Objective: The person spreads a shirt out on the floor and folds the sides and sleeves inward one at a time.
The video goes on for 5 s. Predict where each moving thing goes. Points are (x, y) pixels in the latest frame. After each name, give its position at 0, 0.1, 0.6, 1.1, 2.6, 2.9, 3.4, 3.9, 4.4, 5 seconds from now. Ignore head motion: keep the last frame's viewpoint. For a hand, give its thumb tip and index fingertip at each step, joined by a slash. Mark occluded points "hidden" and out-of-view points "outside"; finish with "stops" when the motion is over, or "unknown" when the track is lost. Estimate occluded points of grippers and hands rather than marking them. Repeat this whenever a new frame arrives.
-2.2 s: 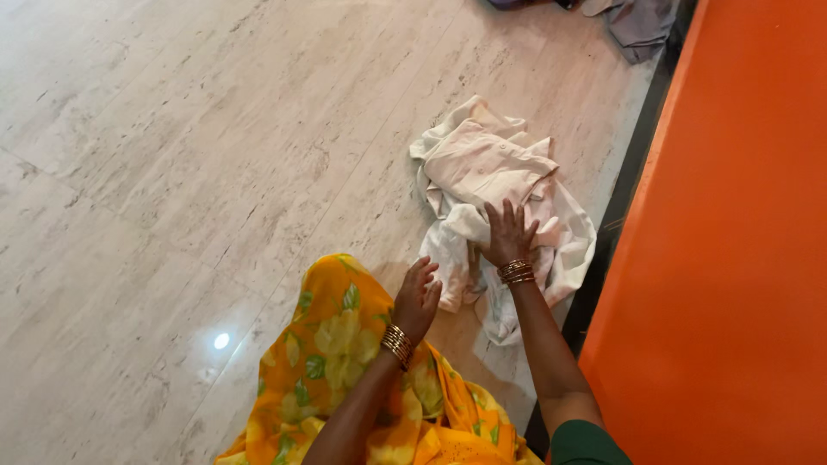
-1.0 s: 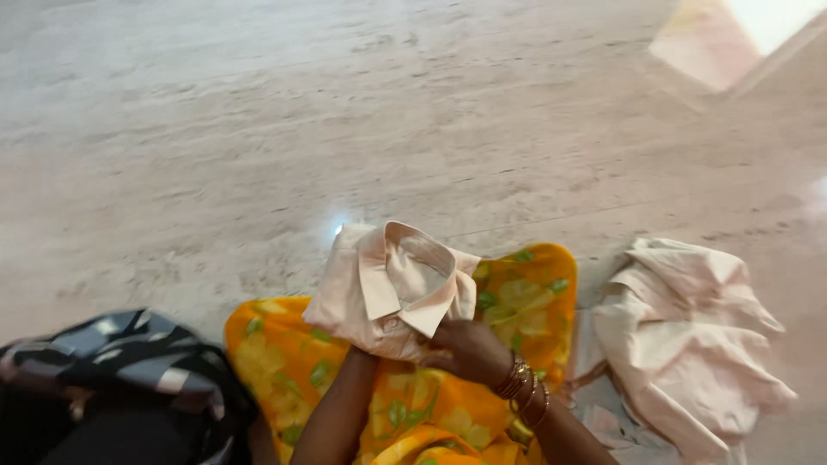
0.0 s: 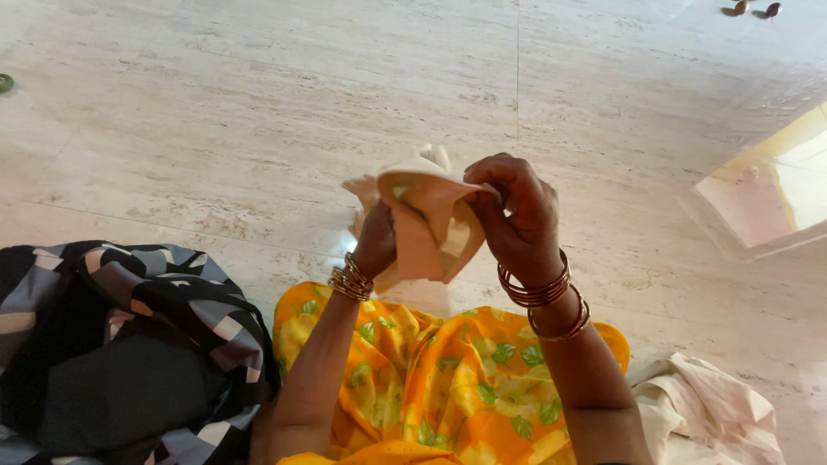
cream long-sleeved collared shirt: (420, 226) (416, 239) (411, 327) (510, 302) (456, 166) (433, 200) (423, 197) (419, 199) (421, 210) (421, 205)
left hand: (411, 226)/(388, 184) (412, 223)/(398, 192) (451, 452)/(466, 443) (430, 358)/(440, 335) (302, 42)/(288, 43) (377, 165)/(362, 143) (385, 285)/(379, 271) (411, 305)/(404, 301) (410, 320)/(400, 318) (420, 289)/(413, 286)
right hand: (476, 192)/(481, 181) (472, 222)/(478, 193) (417, 330)/(403, 328) (592, 247)/(598, 239) (609, 116)/(618, 106) (500, 184)/(516, 160) (464, 292)/(470, 270) (447, 311)/(453, 302) (455, 326)/(457, 324) (437, 304)/(436, 302)

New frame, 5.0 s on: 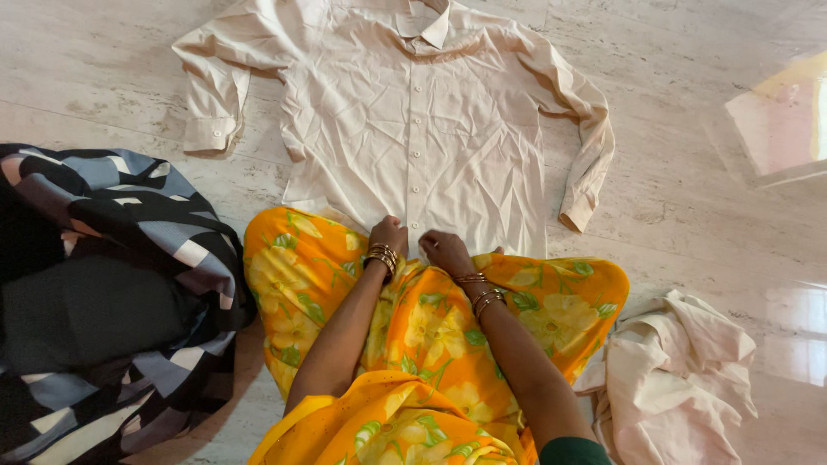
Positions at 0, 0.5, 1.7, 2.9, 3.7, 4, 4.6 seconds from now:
left hand: (404, 225)/(397, 221) (413, 229)/(407, 226) (415, 229)/(410, 231) (409, 227)/(406, 222) (410, 228)/(404, 226) stops
right hand: (422, 245)/(421, 242) (422, 228)/(419, 221) (416, 228)/(422, 228) (414, 227)/(415, 224) (416, 230)/(417, 229) (415, 230)/(418, 228) (410, 250)/(415, 248)

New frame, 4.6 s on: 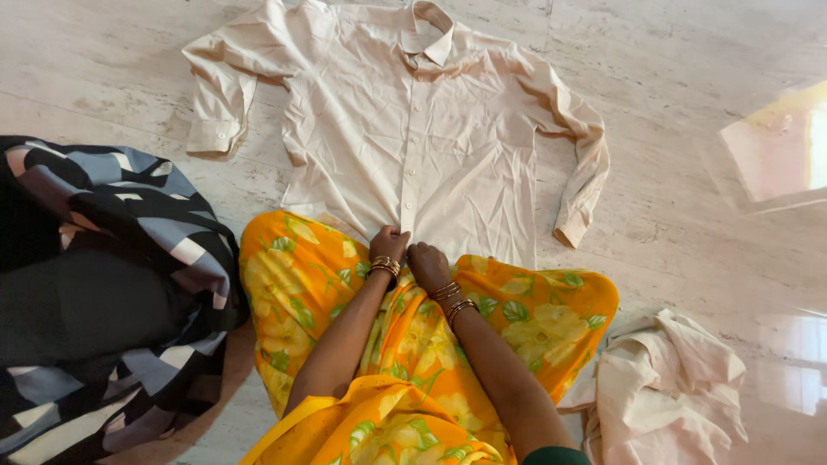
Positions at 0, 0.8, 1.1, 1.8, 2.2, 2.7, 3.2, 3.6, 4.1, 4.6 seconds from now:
cream long-sleeved collared shirt: (412, 136) (414, 139) (413, 146) (413, 148) (413, 150) (410, 159) stops
right hand: (407, 256)/(412, 254) (413, 236)/(416, 230) (412, 239)/(418, 239) (413, 241)/(414, 241) (410, 247)/(415, 240) (416, 280)/(417, 280) (417, 238)/(417, 231) (413, 241)/(419, 241) stops

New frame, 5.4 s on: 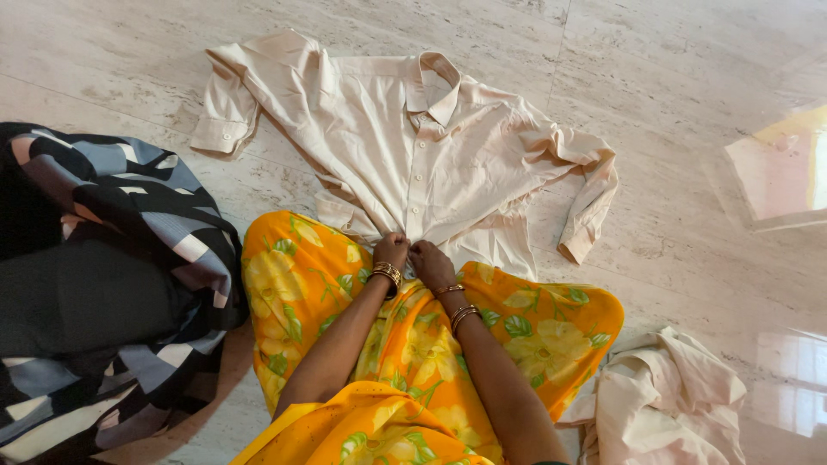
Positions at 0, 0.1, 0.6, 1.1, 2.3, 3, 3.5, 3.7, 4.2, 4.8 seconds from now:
cream long-sleeved collared shirt: (417, 163) (415, 164) (419, 176) (418, 184) (420, 188) (418, 185) (419, 186) (418, 193) (423, 202) (420, 200)
right hand: (412, 252)/(416, 248) (410, 260)/(414, 256) (422, 247)/(423, 243) (414, 248)/(420, 248) (417, 251)/(424, 251) (416, 250)/(418, 246) (414, 253)/(420, 251) (418, 268)/(419, 267) (426, 250)/(426, 245) (421, 250)/(427, 251)

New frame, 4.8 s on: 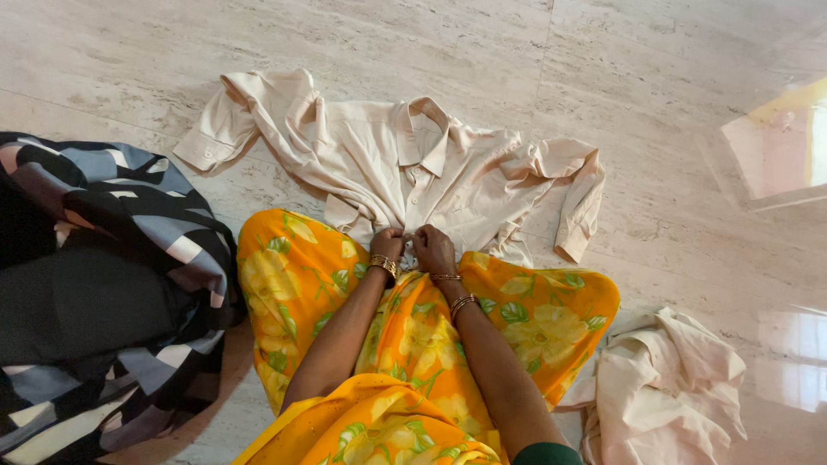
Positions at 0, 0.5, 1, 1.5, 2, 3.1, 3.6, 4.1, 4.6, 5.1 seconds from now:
left hand: (412, 233)/(406, 235) (413, 235)/(406, 234) (411, 239)/(405, 234) (408, 241)/(406, 236) (407, 242)/(409, 238) (405, 214)/(398, 215) (407, 221)/(402, 223) stops
right hand: (414, 235)/(419, 237) (417, 235)/(420, 235) (417, 243)/(417, 240) (417, 245)/(418, 241) (416, 245)/(420, 233) (410, 235)/(413, 225) (409, 221)/(415, 219) (414, 221)/(418, 222) (412, 222)/(414, 218) (409, 227)/(410, 224)

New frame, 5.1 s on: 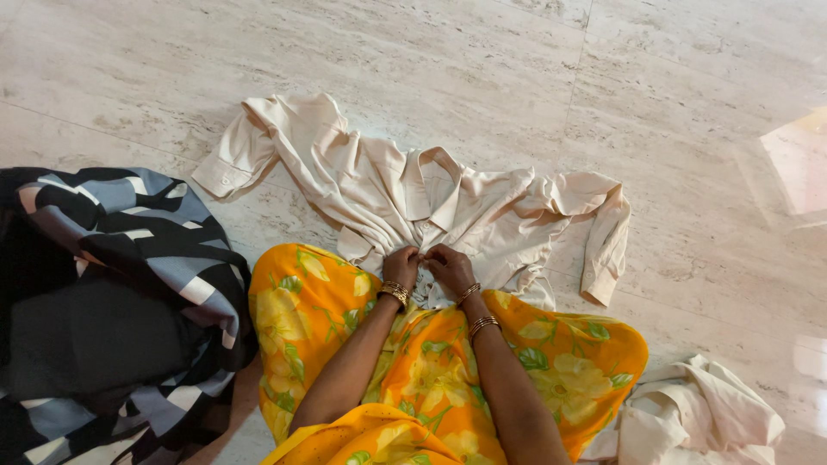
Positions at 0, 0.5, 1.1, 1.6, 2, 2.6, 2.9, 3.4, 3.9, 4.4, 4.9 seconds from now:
cream long-sleeved collared shirt: (426, 230) (423, 227) (430, 228) (427, 220) (425, 218) (426, 212) (428, 210) (426, 203) (431, 211) (431, 239) (544, 215)
left hand: (421, 256)/(418, 254) (418, 242)/(412, 241) (427, 228)/(420, 228) (424, 225)/(420, 224) (423, 223)/(420, 224) (422, 218)/(421, 216) (423, 216)/(423, 215) (422, 212)/(419, 209) (384, 185)/(377, 171) (375, 222)/(366, 206) (442, 142)/(435, 130)
right hand: (425, 262)/(426, 258) (429, 250)/(431, 249) (425, 260)/(428, 257) (432, 228)/(432, 221) (429, 223)/(433, 220) (428, 222)/(429, 221) (430, 219)/(431, 217) (426, 209)/(436, 208) (492, 197)/(514, 177) (488, 233)/(498, 220) (768, 232)/(781, 227)

